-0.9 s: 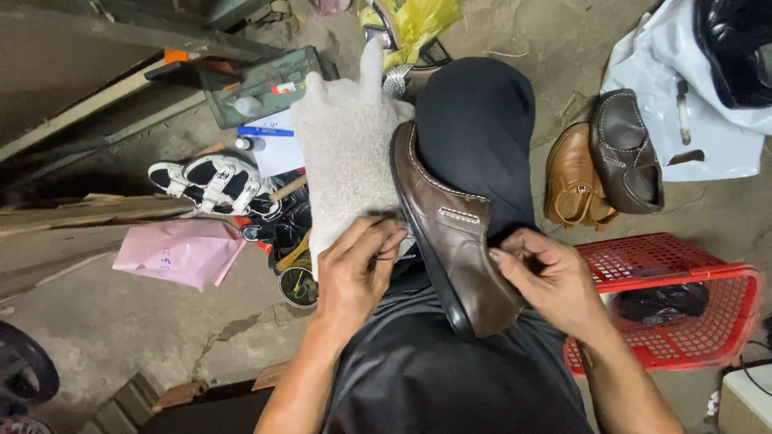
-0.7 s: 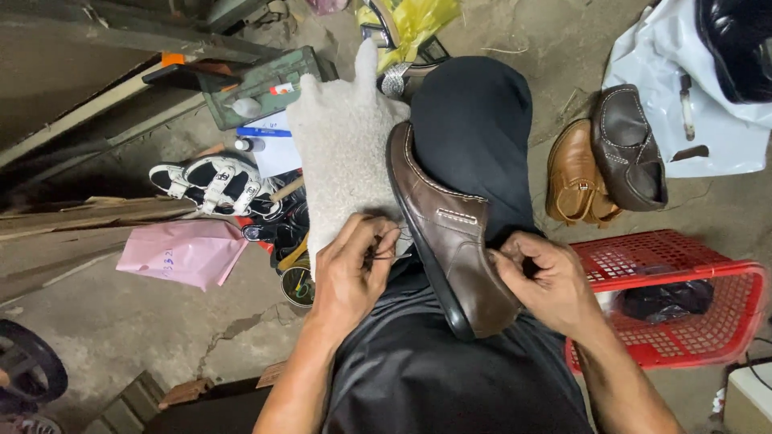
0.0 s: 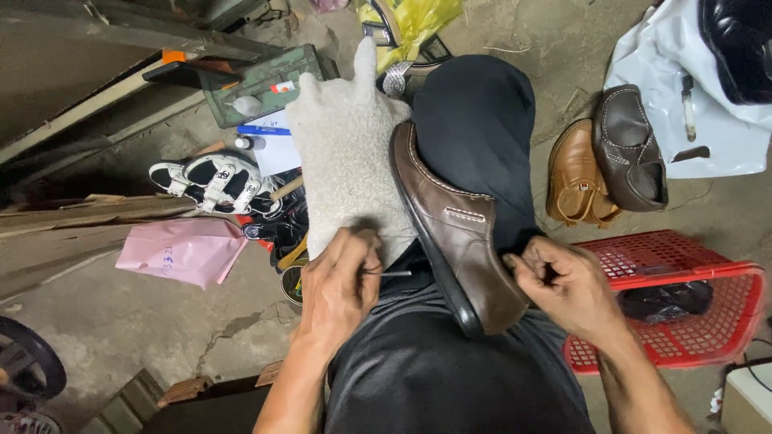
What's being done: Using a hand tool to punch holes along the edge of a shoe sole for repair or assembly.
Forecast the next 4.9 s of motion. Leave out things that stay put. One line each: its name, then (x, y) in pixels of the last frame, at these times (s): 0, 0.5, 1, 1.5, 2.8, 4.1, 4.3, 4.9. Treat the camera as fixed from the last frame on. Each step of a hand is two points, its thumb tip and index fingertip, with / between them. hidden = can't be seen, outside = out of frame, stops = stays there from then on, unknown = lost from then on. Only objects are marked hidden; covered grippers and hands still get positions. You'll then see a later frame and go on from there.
brown leather shoe with white stitching and black sole: (456, 233) (458, 234) (458, 234) (448, 238) (453, 237) (432, 235) (435, 230) (430, 215)
thin metal stitching awl: (379, 274) (388, 271) (387, 268) (380, 261) (390, 265) (364, 253) (366, 251) (366, 241)
left hand: (374, 248)/(373, 267) (354, 254)/(381, 237) (408, 252)/(406, 224) (408, 241)/(407, 232) (411, 247)/(414, 248) (396, 253)/(392, 217) (397, 251)/(395, 213) (396, 243)/(389, 206)
right hand: (513, 265)/(535, 284) (532, 276)/(566, 291) (543, 267)/(540, 259) (503, 266)/(470, 238) (516, 265)/(493, 256) (470, 347)/(465, 267) (478, 341)/(476, 260) (476, 334)/(466, 295)

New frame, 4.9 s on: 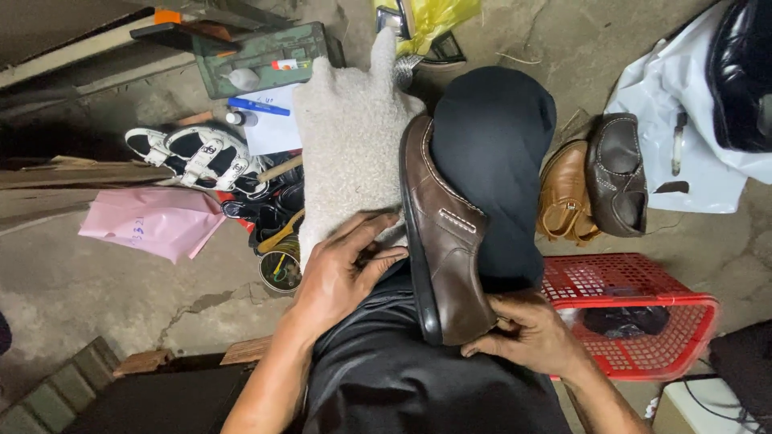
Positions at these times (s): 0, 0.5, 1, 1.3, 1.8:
brown leather shoe with white stitching and black sole: (444, 235) (396, 236) (371, 256) (472, 275) (513, 253)
left hand: (402, 256)/(399, 217) (378, 299)/(370, 217) (381, 324)/(302, 286) (433, 339)/(396, 304) (511, 346)/(450, 259)
right hand: (468, 352)/(461, 312) (408, 353)/(423, 329) (579, 341)/(581, 323) (474, 292)/(485, 248) (520, 291)/(539, 307)

